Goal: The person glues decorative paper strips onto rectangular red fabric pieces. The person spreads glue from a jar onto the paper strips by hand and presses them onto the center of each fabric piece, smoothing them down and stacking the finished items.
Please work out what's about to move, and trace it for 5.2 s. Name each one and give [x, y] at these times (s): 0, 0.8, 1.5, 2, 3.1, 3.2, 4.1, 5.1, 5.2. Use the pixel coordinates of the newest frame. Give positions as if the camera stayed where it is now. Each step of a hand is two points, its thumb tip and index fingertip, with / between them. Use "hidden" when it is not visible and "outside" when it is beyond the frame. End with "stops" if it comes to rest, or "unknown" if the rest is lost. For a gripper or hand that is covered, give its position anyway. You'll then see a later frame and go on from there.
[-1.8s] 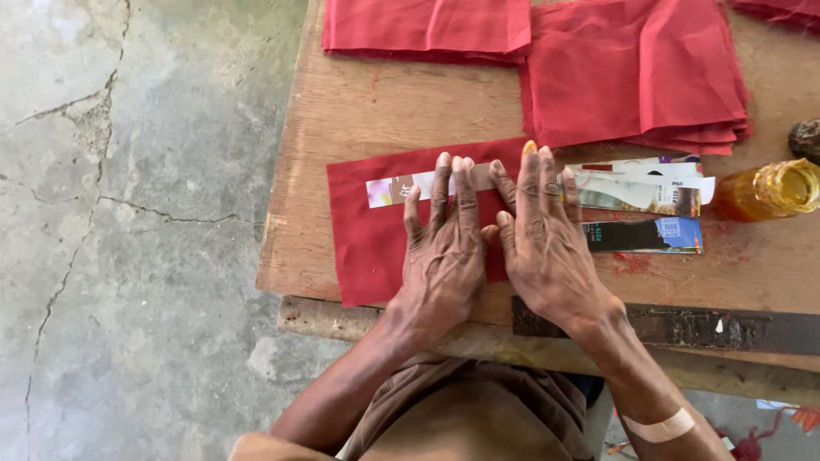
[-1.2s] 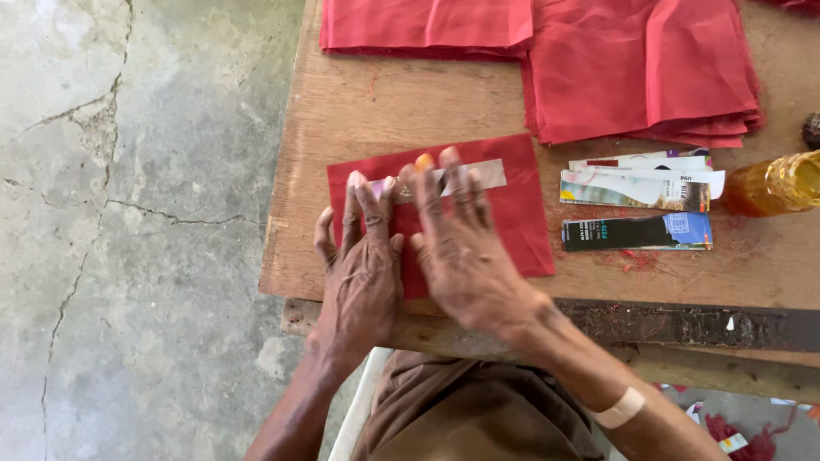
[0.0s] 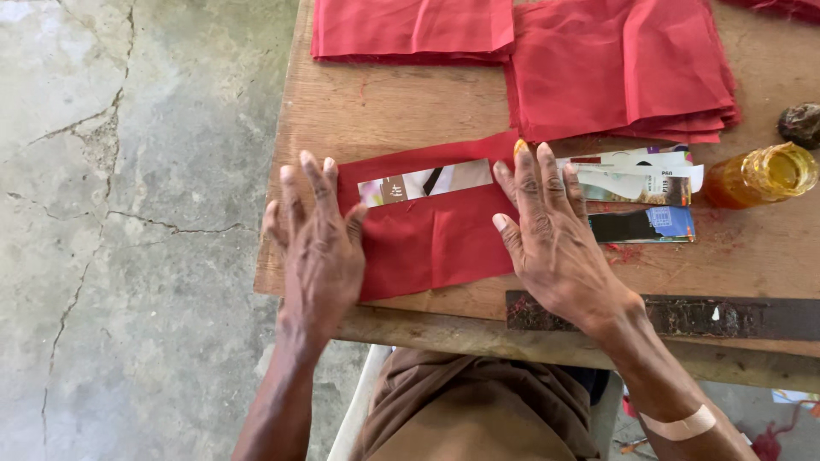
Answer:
red fabric piece with pale paper strip: [433, 220] [420, 232] [423, 169] [541, 201] [472, 69] [442, 17] [441, 4] stops
black and blue printed paper strip: [634, 227] [634, 227] [634, 227] [634, 227] [634, 227] [634, 227] [634, 227] [664, 206] [665, 195]
left hand: [360, 212]/[308, 160] [401, 205]/[344, 66] [376, 131]/[269, 23] [487, 215]/outside [369, 39]/outside outside outside [603, 208]/[621, 180] [604, 203]/[613, 181]
right hand: [497, 220]/[512, 152] [425, 216]/[395, 65] [507, 189]/[536, 54] [557, 145]/outside [587, 40]/outside outside [705, 164]/[739, 101] [742, 233]/[773, 177] [733, 227]/[760, 168]

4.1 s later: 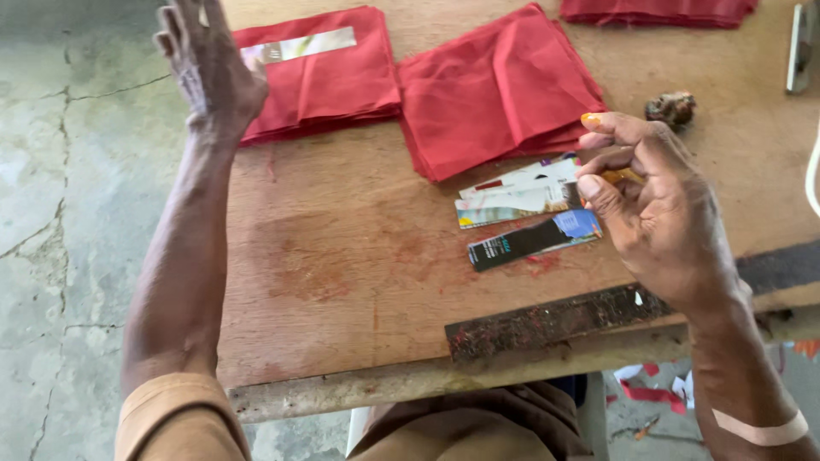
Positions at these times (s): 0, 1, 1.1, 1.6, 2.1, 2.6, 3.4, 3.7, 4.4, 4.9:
black and blue printed paper strip: [533, 239] [556, 226] [556, 214] [542, 204] [592, 257] [597, 314] [586, 317] [575, 316] stops
left hand: [247, 49]/outside [513, 232]/[521, 203] [513, 227]/[516, 205] [507, 230]/[507, 199] [562, 272]/[586, 254] [555, 324]/[570, 309] [548, 332]/[563, 313] [523, 292]/[531, 270] [505, 290]/[512, 275] [502, 290]/[510, 276]
right hand: [578, 184]/[590, 122] [647, 227]/[660, 169] [639, 222]/[649, 163] [662, 219]/[672, 157] [719, 267]/[756, 219] [623, 394]/[670, 304] [581, 395]/[629, 300] [539, 403]/[562, 315] [610, 381]/[658, 291] [566, 390]/[580, 300]

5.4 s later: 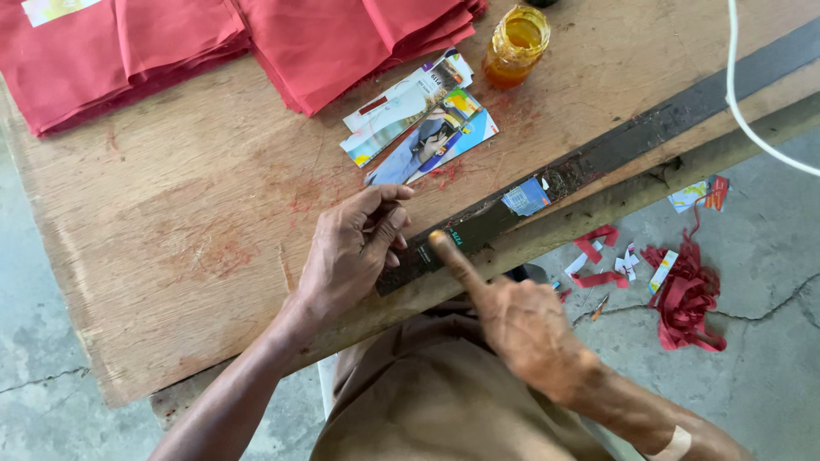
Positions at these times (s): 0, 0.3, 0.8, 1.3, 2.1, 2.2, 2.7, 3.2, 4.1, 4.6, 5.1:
black and blue printed paper strip: [480, 228] [480, 228] [480, 228] [488, 228] [516, 213] [516, 214] [534, 199] [513, 236] [464, 254] [486, 243] [470, 239]
red rectangular fabric piece: [352, 32] [352, 32] [352, 32] [352, 32] [352, 32] [352, 32] [352, 32] [352, 32] outside [300, 206] [272, 240]
left hand: [405, 213]/[411, 195] [394, 227]/[396, 207] [403, 250]/[403, 231] [436, 287]/[434, 251] [441, 271]/[441, 251] [443, 270]/[441, 251] [429, 259]/[429, 240] [386, 188]/[372, 190] [295, 12]/outside [239, 272]/[200, 229] [215, 317]/[166, 279]
right hand: [497, 293]/[455, 228] [483, 309]/[446, 243] [478, 312]/[459, 238] [553, 266]/[526, 194] [453, 273]/[455, 235] [452, 270]/[452, 238] [527, 191]/[542, 184] [551, 268]/[564, 241] [493, 267]/[496, 246] [506, 254]/[511, 233] [500, 236]/[504, 210]

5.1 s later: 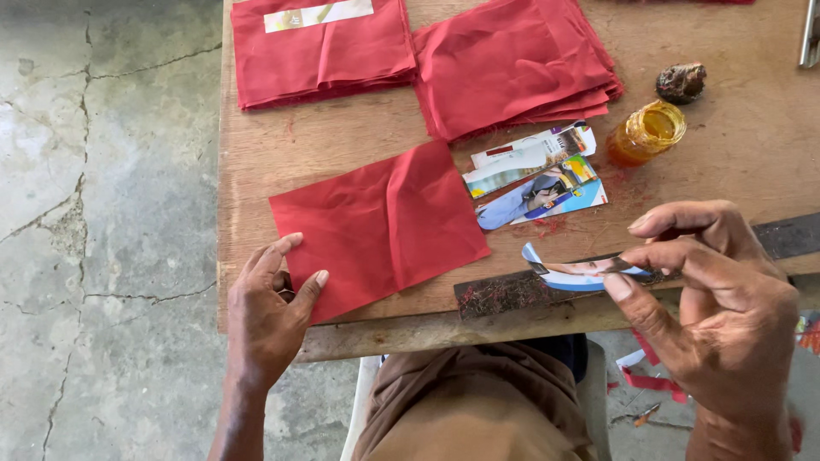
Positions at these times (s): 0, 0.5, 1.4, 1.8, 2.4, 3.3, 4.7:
black and blue printed paper strip: [577, 273] [587, 258] [398, 200] [333, 199] stops
left hand: [325, 277]/[298, 235] [308, 281]/[269, 239] [346, 217]/[341, 226] [301, 213]/[291, 219] [307, 214]/[295, 217] [290, 238]/[231, 193] [324, 223]/[237, 184]
right hand: [612, 276]/[624, 253] [623, 263]/[638, 240] [495, 177]/[494, 165] [407, 182]/[416, 171] [402, 189]/[411, 180] [444, 200]/[448, 119] [365, 246]/[361, 175]

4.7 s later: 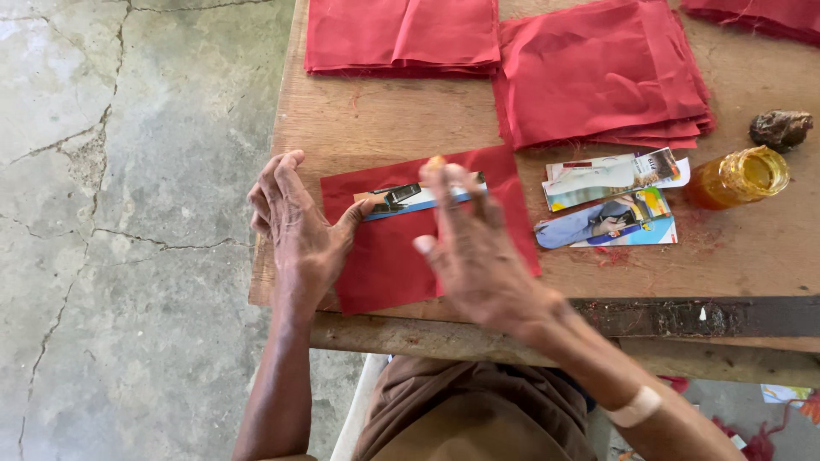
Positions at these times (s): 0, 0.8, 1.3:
left hand: [377, 210]/[297, 153] [430, 216]/[397, 158] [377, 237]/[333, 188]
right hand: [422, 244]/[435, 169] [499, 213]/[506, 151] [493, 219]/[488, 164]

